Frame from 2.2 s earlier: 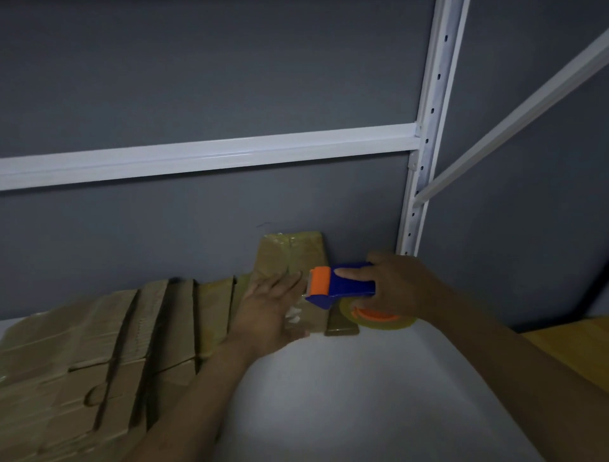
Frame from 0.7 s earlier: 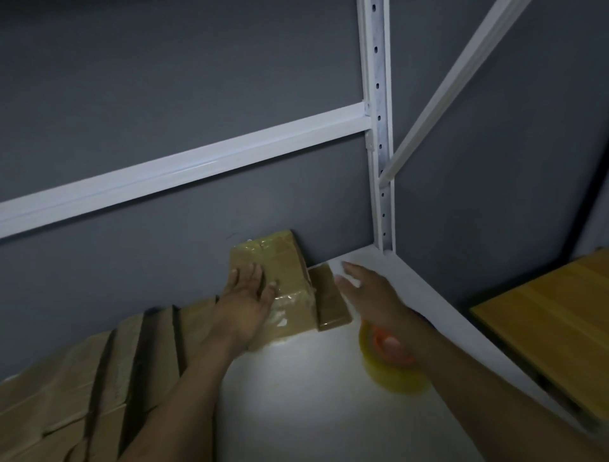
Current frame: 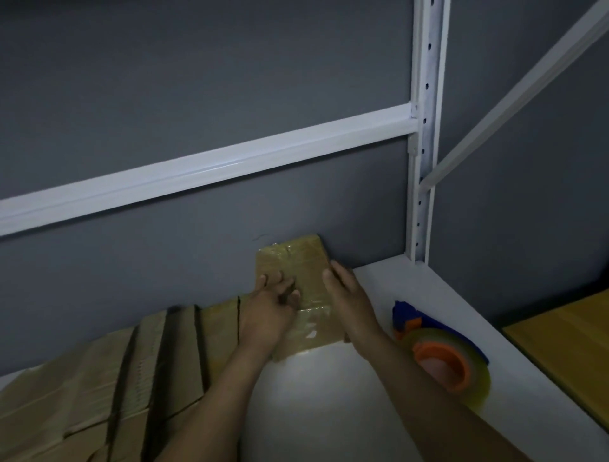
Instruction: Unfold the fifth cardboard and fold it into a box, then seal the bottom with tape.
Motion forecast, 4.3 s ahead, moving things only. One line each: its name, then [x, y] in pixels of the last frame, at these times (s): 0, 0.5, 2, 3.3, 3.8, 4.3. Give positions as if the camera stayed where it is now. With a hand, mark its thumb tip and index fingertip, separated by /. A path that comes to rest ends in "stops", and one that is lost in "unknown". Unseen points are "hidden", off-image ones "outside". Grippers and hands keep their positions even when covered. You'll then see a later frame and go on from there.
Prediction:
small cardboard box with white label: [298, 293] [287, 299] [302, 289] [301, 333] [307, 327] [306, 319]
left hand: [294, 286]/[294, 271] [254, 325]/[270, 290] [291, 317]/[286, 290] [249, 316]/[224, 285] [302, 345]/[265, 311] [311, 325]/[272, 302]
right hand: [326, 269]/[324, 262] [339, 318]/[322, 278] [314, 311]/[307, 291] [328, 295]/[333, 276] [308, 290]/[310, 270] [434, 340]/[437, 327]

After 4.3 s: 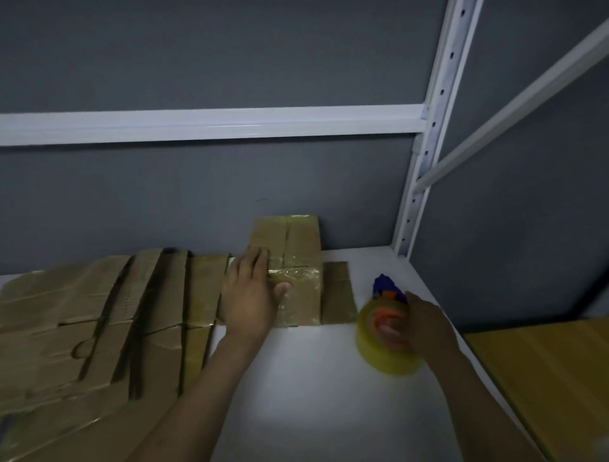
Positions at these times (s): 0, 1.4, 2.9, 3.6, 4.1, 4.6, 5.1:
blue and orange tape dispenser: [387, 327] [356, 255] [403, 272] [377, 307] [411, 323] [397, 319] [397, 319]
left hand: [291, 277]/[262, 254] [222, 246]/[223, 249] [308, 297]/[306, 249] [312, 298]/[309, 248] [304, 251]/[300, 238] [289, 250]/[289, 236] [239, 276]/[263, 253]
right hand: [395, 317]/[401, 308] [349, 264]/[343, 222] [385, 279]/[371, 243] [358, 306]/[352, 269] [386, 306]/[392, 311] [317, 264]/[303, 279] [318, 276]/[302, 247]

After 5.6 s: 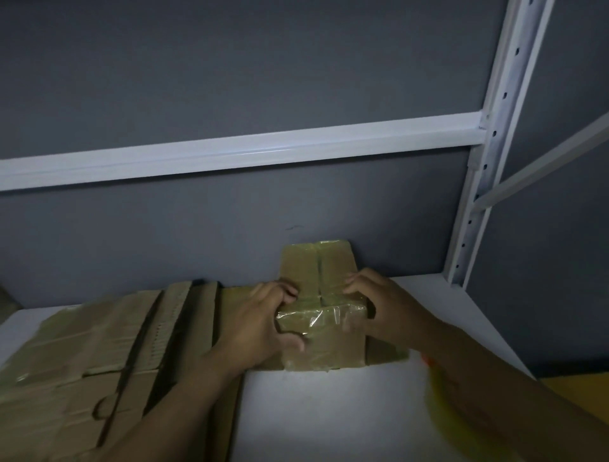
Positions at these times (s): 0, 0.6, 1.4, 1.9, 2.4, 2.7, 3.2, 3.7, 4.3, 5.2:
small cardboard box with white label: [321, 305] [320, 302] [326, 320] [318, 374] [315, 367] [313, 371] [309, 307] [315, 347] [317, 343] [325, 352]
left hand: [310, 346]/[295, 304] [298, 318]/[303, 293] [295, 254]/[277, 232] [300, 314]/[292, 280] [296, 305]/[264, 273] [283, 310]/[278, 312] [267, 306]/[245, 291] [231, 343]/[253, 340] [307, 344]/[273, 270] [254, 387]/[269, 290]
right hand: [338, 323]/[340, 293] [342, 308]/[331, 288] [404, 289]/[391, 267] [314, 323]/[309, 298] [336, 317]/[365, 273] [349, 323]/[346, 317] [367, 277]/[374, 277] [405, 310]/[390, 319] [335, 347]/[355, 281] [389, 367]/[378, 287]

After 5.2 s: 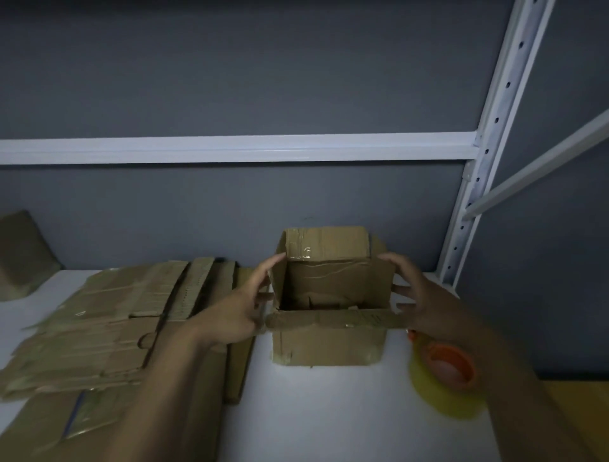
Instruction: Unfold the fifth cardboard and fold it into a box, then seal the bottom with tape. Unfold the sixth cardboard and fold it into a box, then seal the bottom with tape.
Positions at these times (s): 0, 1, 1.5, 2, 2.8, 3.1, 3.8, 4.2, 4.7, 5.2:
small cardboard box with white label: [330, 300] [295, 273] outside outside outside outside outside stops
cardboard box with notched flaps and orange mark: [103, 324] [103, 324] [103, 324] [103, 324] [103, 324] [103, 324] [103, 324] [109, 319] [102, 313] [90, 283]
left hand: [270, 330]/[289, 255] [256, 283]/[248, 260] outside outside outside outside outside [24, 351]/[25, 322] [12, 342]/[30, 316] outside
right hand: [378, 323]/[375, 260] [342, 266]/[343, 268] outside outside outside outside outside/[38, 326] [42, 381]/[90, 331] outside/[64, 329] [17, 311]/[51, 303]

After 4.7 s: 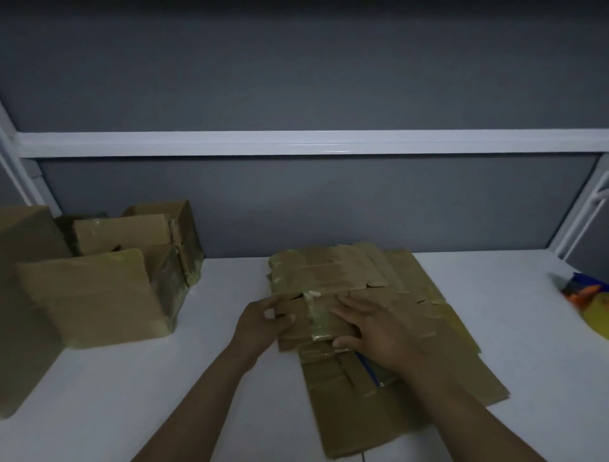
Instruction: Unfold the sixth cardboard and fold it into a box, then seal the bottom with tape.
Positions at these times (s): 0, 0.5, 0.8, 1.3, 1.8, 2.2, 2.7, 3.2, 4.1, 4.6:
cardboard box with notched flaps and orange mark: [328, 291] [334, 263] [376, 231] [471, 242] [519, 271] [499, 283] [488, 261] [499, 262] [502, 268] [500, 271]
left hand: [294, 315]/[279, 295] [304, 303]/[284, 269] [337, 242]/[312, 201] [455, 219]/[445, 209] [573, 238]/[557, 249] [585, 251]/[543, 253] [540, 237]/[500, 206] [483, 202]/[500, 205] [494, 199]/[480, 193] [480, 197]/[474, 192]
right hand: [329, 341]/[328, 303] [342, 283]/[343, 279] [441, 225]/[425, 230] [577, 207]/[567, 210] [573, 210]/[557, 218] [552, 234]/[542, 227] [553, 235]/[550, 219] [582, 220]/[565, 220] [571, 229]/[552, 218] [585, 232]/[567, 222]

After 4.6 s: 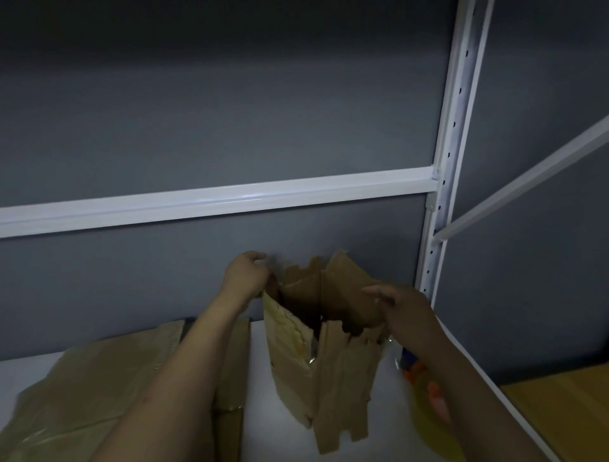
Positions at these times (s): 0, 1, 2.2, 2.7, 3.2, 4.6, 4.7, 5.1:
blue and orange tape dispenser: [428, 400] [428, 400] [428, 400] [428, 400] [441, 401] [334, 301] [331, 300] [316, 306]
cardboard box with notched flaps and orange mark: [324, 348] [303, 397] [300, 405] [307, 377] [322, 368] stops
left hand: [267, 264]/[269, 257] [254, 293]/[249, 329] [275, 341]/[257, 314] [298, 352]/[277, 353] [338, 358]/[316, 343] [277, 270]/[283, 291] [263, 269]/[270, 285] [250, 304]/[258, 312]
right hand: [380, 301]/[364, 289] [322, 371]/[328, 339] [316, 385]/[305, 360] [338, 334]/[332, 325] [452, 376]/[450, 365] [347, 301]/[325, 267] [342, 302]/[321, 267] [322, 305]/[298, 272]

